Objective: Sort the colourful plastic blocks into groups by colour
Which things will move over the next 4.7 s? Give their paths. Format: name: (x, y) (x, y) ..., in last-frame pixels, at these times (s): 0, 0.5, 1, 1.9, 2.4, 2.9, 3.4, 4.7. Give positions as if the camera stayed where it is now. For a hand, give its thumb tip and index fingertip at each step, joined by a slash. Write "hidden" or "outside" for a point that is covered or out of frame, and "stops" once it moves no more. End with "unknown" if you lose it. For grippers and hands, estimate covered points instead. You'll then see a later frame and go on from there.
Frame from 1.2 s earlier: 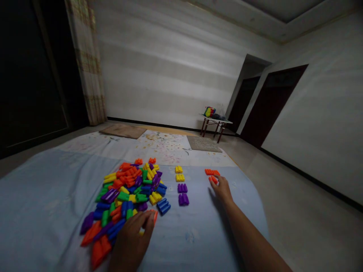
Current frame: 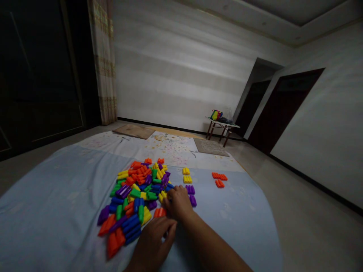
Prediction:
yellow plastic block: (163, 196) (175, 189) (200, 193) (196, 171) (191, 172) stops
blue plastic block: (169, 187) (169, 187) (169, 187) (169, 187) (169, 187) (169, 187) (169, 187) (195, 222)
left hand: (174, 227)/(177, 228) (176, 228)/(178, 228) (176, 230)/(178, 229) (175, 229)/(178, 230) (175, 229)/(178, 232) (177, 229)/(179, 230) (179, 222)/(180, 213) (187, 231)/(192, 210)
right hand: (166, 199)/(168, 197) (181, 193)/(181, 192) (205, 194)/(205, 195) (198, 173)/(199, 174) (195, 172)/(194, 174) (195, 193)/(193, 195) (210, 191)/(207, 194) (214, 188)/(211, 190)

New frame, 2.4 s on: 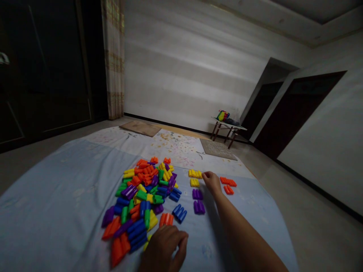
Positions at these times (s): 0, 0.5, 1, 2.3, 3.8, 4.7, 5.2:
blue plastic block: (175, 195) (175, 195) (175, 195) (203, 232) (238, 205) (236, 202) (236, 202)
left hand: (184, 240)/(187, 244) (187, 241)/(188, 242) (188, 231)/(190, 222) (195, 241)/(201, 217) (239, 204)/(232, 191) (178, 216)/(178, 206) (183, 220)/(182, 206)
right hand: (202, 175)/(201, 177) (204, 199)/(202, 200) (220, 198)/(216, 200) (225, 195)/(220, 197) (257, 205)/(251, 207) (212, 213)/(207, 211) (206, 215)/(202, 212)

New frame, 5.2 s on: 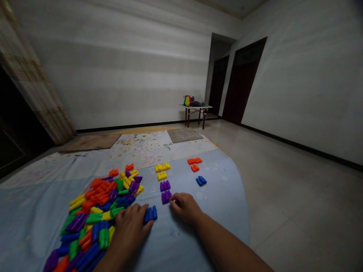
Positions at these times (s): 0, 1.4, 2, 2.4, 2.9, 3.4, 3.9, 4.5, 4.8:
blue plastic block: (150, 215) (200, 185) (205, 187) stops
orange plastic block: (132, 226) (132, 226) (132, 226) (132, 226) (132, 226) (132, 226) (140, 229) (141, 221) (173, 173)
left hand: (149, 220)/(149, 206) (201, 191)/(198, 185) (201, 191)/(196, 183) (188, 231)/(189, 227) (182, 235)/(187, 232) (132, 238)/(139, 221) (141, 233)/(148, 220) (142, 224)/(141, 212) (173, 179)/(171, 168)
right hand: (173, 203)/(169, 202) (210, 172)/(209, 170) (215, 173)/(211, 172) (216, 179)/(213, 177) (181, 187)/(178, 186) (174, 201)/(169, 201) (174, 200)/(169, 200) (174, 198)/(169, 198) (173, 202)/(166, 201)

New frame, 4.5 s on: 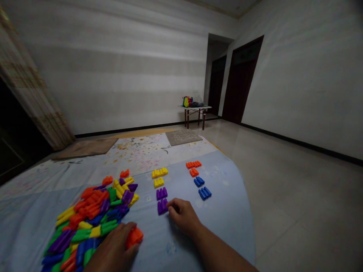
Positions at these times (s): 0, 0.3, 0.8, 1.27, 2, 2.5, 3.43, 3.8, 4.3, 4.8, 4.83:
orange plastic block: (134, 237) (169, 181) (189, 173) (190, 173) stops
purple plastic block: (111, 237) (111, 237) (111, 237) (111, 237) (111, 237) (111, 237) (130, 228) (134, 233) (153, 211) (160, 208) (160, 208)
left hand: (136, 241)/(135, 226) (169, 187)/(167, 174) (188, 179)/(187, 168) (188, 178)/(186, 174) (142, 192)/(141, 193) (126, 202)/(124, 198) (135, 225)/(131, 225) (137, 237)/(133, 232) (155, 217)/(154, 205) (163, 215)/(160, 200) (163, 216)/(159, 200)
right hand: (171, 209)/(166, 209) (170, 213)/(163, 212) (168, 216)/(162, 214) (167, 216)/(162, 215) (170, 210)/(164, 211) (172, 205)/(169, 206) (176, 200)/(173, 201) (178, 200)/(175, 199) (184, 195)/(181, 195) (184, 193)/(182, 192) (184, 193)/(182, 192)

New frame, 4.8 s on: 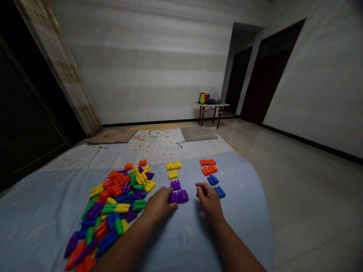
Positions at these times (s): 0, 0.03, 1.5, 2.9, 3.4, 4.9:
green plastic block: (139, 205) (139, 205) (158, 218) (181, 214) stops
green plastic block: (109, 209) (109, 209) (109, 209) (109, 209) hidden (120, 209)
left hand: (176, 205)/(173, 191) (176, 205)/(173, 190) (162, 226)/(159, 208) (179, 226)/(178, 210) (126, 207)/(127, 201) (119, 210)/(121, 212)
right hand: (198, 187)/(195, 187) (198, 188)/(195, 187) (195, 203)/(192, 204) stops

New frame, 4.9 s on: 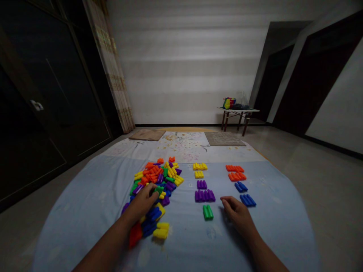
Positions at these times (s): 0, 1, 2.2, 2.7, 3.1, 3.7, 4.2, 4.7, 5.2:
green plastic block: (159, 191) (173, 198) (202, 212) (204, 210) stops
green plastic block: hidden hidden (158, 186) (158, 186) (158, 186) (164, 184) (186, 208) (195, 211) (197, 210)
left hand: (159, 192)/(159, 194) (174, 200)/(175, 197) (196, 219)/(200, 212) (200, 218)/(203, 210) (177, 198)/(178, 193) (161, 184)/(162, 178) (187, 212)/(188, 203) (194, 218)/(196, 206) (197, 218)/(198, 206)

